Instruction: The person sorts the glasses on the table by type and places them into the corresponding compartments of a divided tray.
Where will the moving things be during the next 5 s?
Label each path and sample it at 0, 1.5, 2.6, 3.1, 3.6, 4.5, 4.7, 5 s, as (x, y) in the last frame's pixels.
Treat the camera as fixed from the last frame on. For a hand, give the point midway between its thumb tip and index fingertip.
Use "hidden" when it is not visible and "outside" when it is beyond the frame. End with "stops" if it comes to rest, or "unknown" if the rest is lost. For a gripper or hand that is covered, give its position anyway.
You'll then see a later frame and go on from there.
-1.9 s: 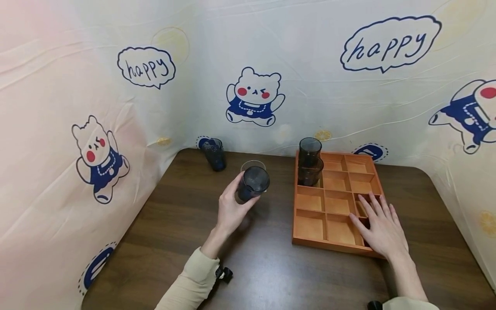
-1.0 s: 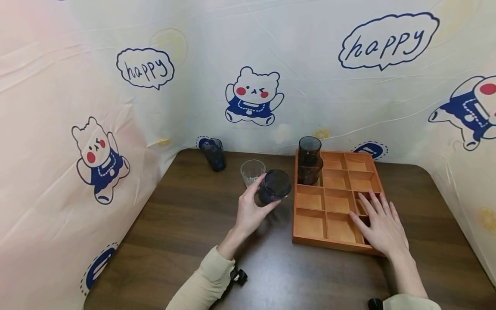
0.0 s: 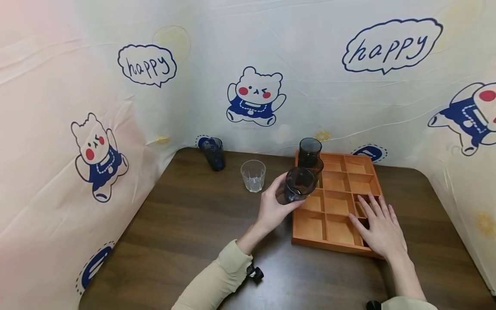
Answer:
dark tinted glass: (298, 185) (312, 190) stops
left hand: (290, 187) (304, 191) (302, 194) (296, 194) (283, 197) (228, 179) (219, 177) (212, 172)

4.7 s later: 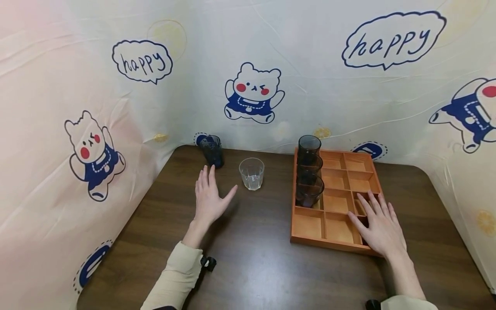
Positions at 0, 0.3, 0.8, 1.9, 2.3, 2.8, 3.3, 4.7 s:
dark tinted glass: (212, 152) (212, 152) (212, 152) (211, 150) (211, 150) (211, 150) (211, 153) (215, 165)
left hand: (217, 176) (210, 171) (206, 161) (205, 152) (205, 150) (206, 150) (206, 152) (209, 164)

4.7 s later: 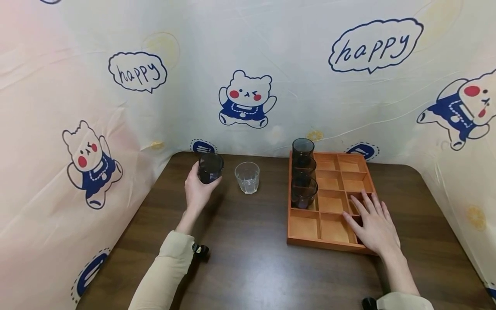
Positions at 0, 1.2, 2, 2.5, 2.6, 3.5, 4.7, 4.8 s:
dark tinted glass: (210, 169) (225, 181) (247, 191) (267, 197) (272, 199) (302, 210) (304, 216) (304, 216)
left hand: (204, 169) (222, 182) (246, 195) (267, 202) (271, 203) (301, 210) (302, 217) (302, 217)

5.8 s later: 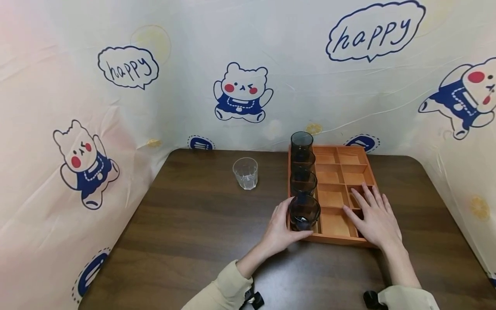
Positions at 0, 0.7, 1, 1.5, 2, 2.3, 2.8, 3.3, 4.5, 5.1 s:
clear faceted glass: (246, 173) (246, 173) (246, 173) (246, 173) (246, 173) (246, 172) (246, 172) (247, 171) (257, 165) (274, 148)
left hand: (298, 215) (267, 197) (244, 182) (235, 172) (236, 172) (239, 171) (239, 171) (241, 171) (249, 163) (264, 147)

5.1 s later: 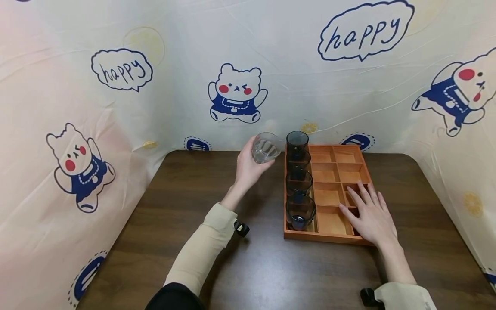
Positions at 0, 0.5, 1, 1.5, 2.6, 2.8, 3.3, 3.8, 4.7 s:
clear faceted glass: (266, 148) (278, 138) (297, 128) (310, 127) (327, 138) (328, 139) (328, 142) (330, 142) (327, 148)
left hand: (259, 147) (273, 137) (291, 128) (304, 127) (321, 130) (323, 132) (320, 134) (321, 137) (318, 145)

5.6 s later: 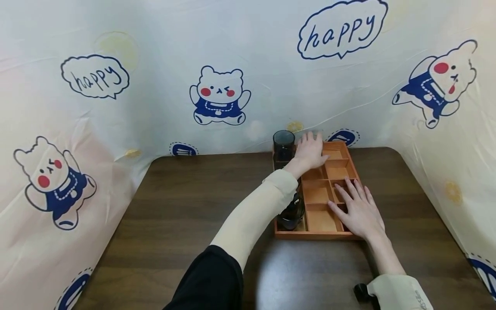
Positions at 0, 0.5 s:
left hand: (319, 143) (317, 133)

